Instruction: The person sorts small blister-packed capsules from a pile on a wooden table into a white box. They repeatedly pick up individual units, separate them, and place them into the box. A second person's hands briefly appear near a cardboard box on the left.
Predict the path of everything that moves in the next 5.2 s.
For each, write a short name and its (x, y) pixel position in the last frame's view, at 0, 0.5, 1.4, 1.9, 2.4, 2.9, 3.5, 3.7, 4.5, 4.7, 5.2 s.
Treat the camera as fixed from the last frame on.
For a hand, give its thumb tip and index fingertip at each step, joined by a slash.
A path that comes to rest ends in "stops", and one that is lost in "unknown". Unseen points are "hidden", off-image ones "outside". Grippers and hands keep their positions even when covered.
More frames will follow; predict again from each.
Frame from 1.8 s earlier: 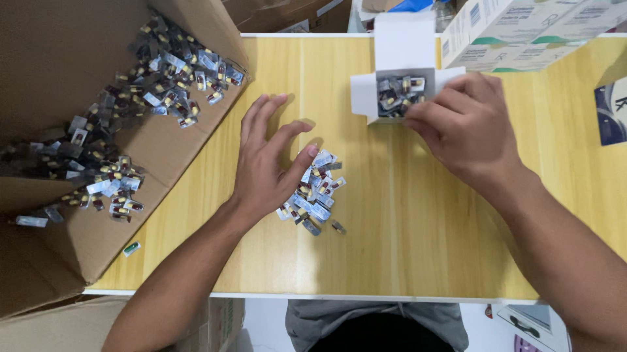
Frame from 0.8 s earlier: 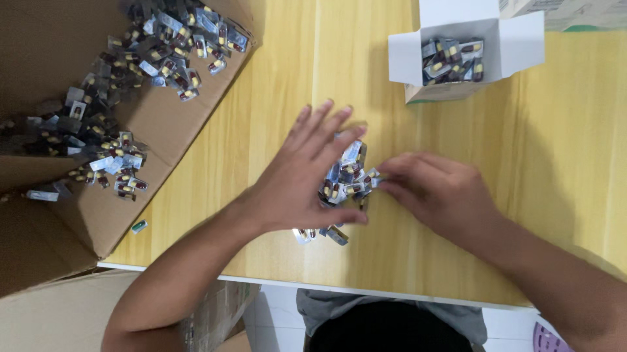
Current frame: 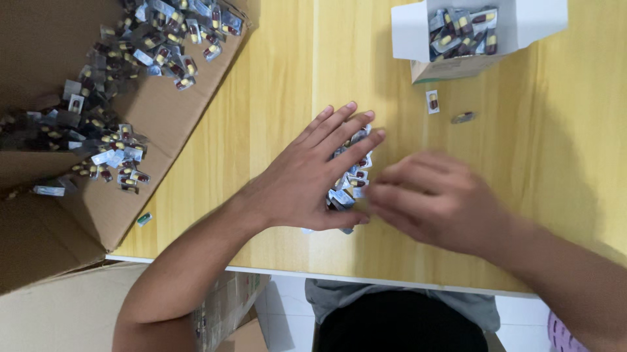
pile of blister-packed capsules: (350, 178) (349, 179) (337, 177) (345, 169) stops
blister-packed capsule: (463, 117) (463, 117) (463, 117) hidden hidden hidden (460, 121) (456, 112) (442, 113) stops
blister-packed capsule: hidden (421, 128) (431, 121) stops
blister-packed capsule: hidden hidden (366, 164) (418, 123) stops
blister-packed capsule: hidden hidden (468, 134) (468, 134) (468, 134) (468, 134) (468, 134) (468, 134) (473, 132) (467, 119) (450, 98)
left hand: (367, 219)/(380, 131) (367, 222)/(375, 120) (367, 202)/(376, 145) (362, 179)/(371, 142) (357, 177)/(362, 150) stops
right hand: (376, 202)/(373, 190) (424, 140)/(420, 131) (380, 174)/(385, 163) (408, 154)/(401, 143) (432, 150)/(427, 143) (460, 128)/(464, 117) (475, 117)/(476, 104) (473, 112)/(471, 100) (475, 145)/(474, 118) (469, 124)/(473, 111) (472, 113)/(462, 102)

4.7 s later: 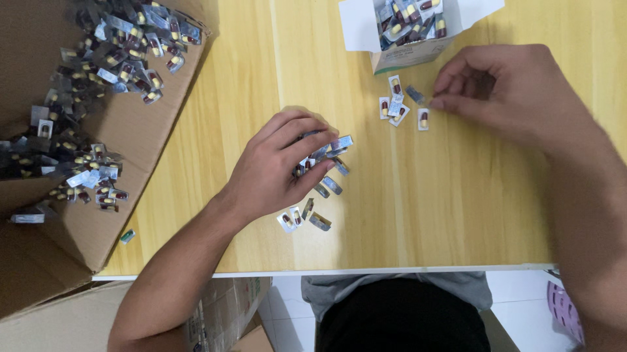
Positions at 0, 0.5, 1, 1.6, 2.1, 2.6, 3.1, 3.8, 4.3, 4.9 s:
pile of blister-packed capsules: (317, 160) (317, 161) (308, 167) (305, 167) (306, 164) (307, 163) (302, 165) stops
blister-packed capsule: (432, 100) (411, 81) (406, 86) (406, 86) (406, 86) hidden hidden hidden hidden hidden
small bunch of blister-packed capsules: hidden hidden hidden hidden hidden (400, 103) (400, 110) (445, 105) stops
left hand: (332, 163)/(334, 139) (330, 163)/(332, 139) (323, 162)/(325, 142) (326, 161)/(324, 139) (322, 159)/(322, 139) (325, 160)/(323, 140) (321, 163)/(324, 134) (314, 161)/(316, 134) (317, 161)/(317, 132) (299, 176)/(309, 134)
right hand: (436, 104)/(438, 91) (436, 93)/(425, 83) (344, 170)/(337, 157) (341, 173)/(334, 151) (392, 165)/(379, 150) (375, 145)/(380, 93) (390, 117)/(396, 95) (351, 148)/(343, 118) (408, 119)/(409, 95) (343, 171)/(315, 158)

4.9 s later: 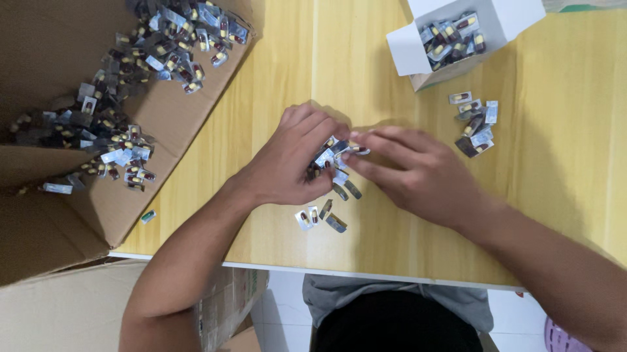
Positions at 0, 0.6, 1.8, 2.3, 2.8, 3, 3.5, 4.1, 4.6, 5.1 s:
pile of blister-packed capsules: (331, 162) (331, 162) (332, 170) (330, 174) (326, 175) (326, 175) (322, 176) (326, 172) (329, 175) (332, 182)
blister-packed capsule: hidden hidden hidden (400, 153) (400, 146) (400, 143) (400, 136) stops
blister-packed capsule: hidden hidden (377, 147) (376, 142) (372, 144) (381, 130) (377, 124) stops
left hand: (328, 173)/(344, 134) (334, 158)/(346, 141) (341, 151)/(348, 137) (336, 144)/(340, 133) (318, 129)/(320, 117) (312, 134)/(313, 124) (328, 167)/(327, 152) (343, 165)/(354, 147) (351, 182)/(361, 172) (350, 181)/(349, 171)
right hand: (372, 172)/(349, 157) (389, 160)/(379, 150) (386, 158)/(378, 138) (385, 163)/(388, 143) (392, 164)/(367, 147) (397, 151)/(374, 131) (372, 195)/(347, 178) (375, 203)/(360, 193) (387, 210)/(371, 200) (411, 140)/(412, 132)

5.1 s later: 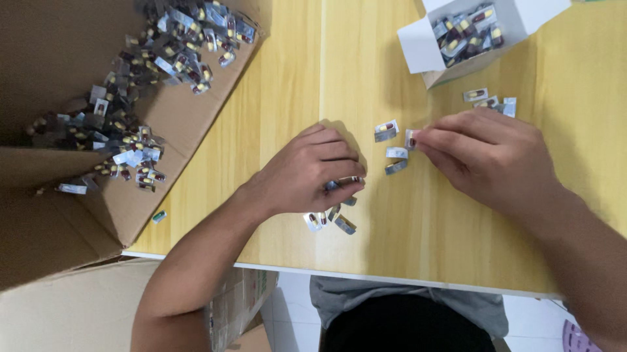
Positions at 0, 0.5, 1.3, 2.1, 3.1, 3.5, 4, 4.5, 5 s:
pile of blister-packed capsules: (339, 189) (339, 188) (338, 185) (334, 184) (331, 183) stops
blister-packed capsule: (411, 140) (408, 130) hidden hidden (418, 121) stops
left hand: (358, 187)/(356, 178) (357, 186)/(357, 176) (357, 188)/(358, 167) (355, 185)/(357, 164) (352, 175)/(355, 161) (349, 173)/(345, 163) (351, 189)/(357, 166) (341, 166)/(341, 157) (347, 169)/(355, 157)
right hand: (418, 146)/(420, 138) (400, 165)/(392, 156) (383, 157)/(377, 118) (398, 154)/(393, 142) (384, 171)/(371, 148) (368, 186)/(359, 152) (374, 176)/(365, 144) (375, 195)/(367, 180) (375, 189)/(378, 174)

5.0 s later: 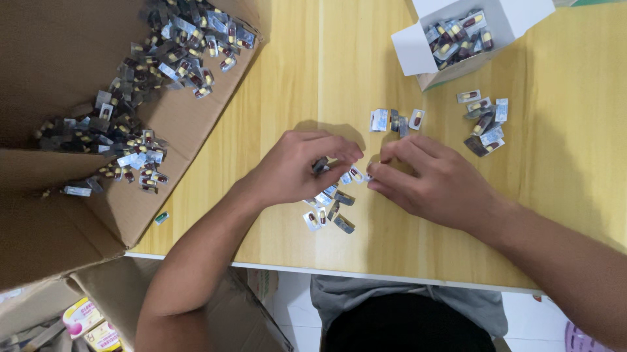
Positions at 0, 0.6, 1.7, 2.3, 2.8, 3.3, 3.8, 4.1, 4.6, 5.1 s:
blister-packed capsule: hidden (360, 166) (392, 177) (395, 184) stops
left hand: (347, 168)/(355, 155) (349, 185)/(352, 169) (357, 183)/(357, 166) (350, 182)/(360, 168) (359, 187)/(370, 153) (329, 184)/(338, 165) (339, 181)/(355, 159) (351, 178)/(363, 161) (358, 199)/(367, 160) (365, 188)/(372, 162)
right hand: (374, 187)/(376, 172) (382, 189)/(362, 174) (410, 190)/(400, 173) (403, 194)/(394, 173) (396, 186)/(387, 168) (379, 203)/(360, 192) (371, 216)/(364, 196) (395, 176)/(382, 156) (400, 179)/(396, 161) (400, 185)/(401, 172)

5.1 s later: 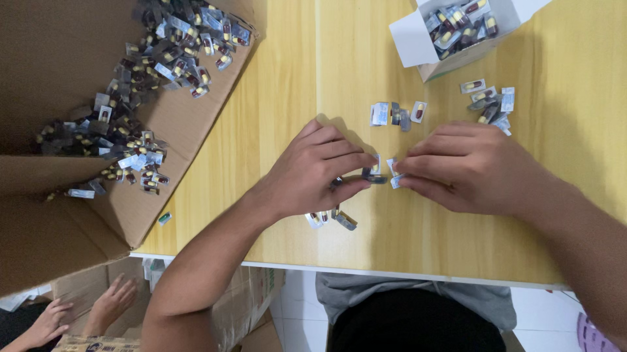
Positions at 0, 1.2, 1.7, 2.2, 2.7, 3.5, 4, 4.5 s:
blister-packed capsule: (375, 179) (373, 177) (382, 174) (377, 151) (376, 153) (380, 159) stops
left hand: (366, 187)/(373, 160) (353, 149)/(353, 128) (354, 151)/(356, 131) (352, 150)/(353, 130) (350, 146)/(351, 125) (365, 175)/(375, 152) (362, 179)/(370, 158) (362, 173)/(364, 153)
right hand: (402, 184)/(402, 170) (382, 197)/(360, 166) (393, 189)/(364, 178) (391, 166)/(361, 151) (370, 168)/(361, 123) (418, 152)/(421, 140) (397, 166)/(402, 154) (399, 171)/(406, 156)

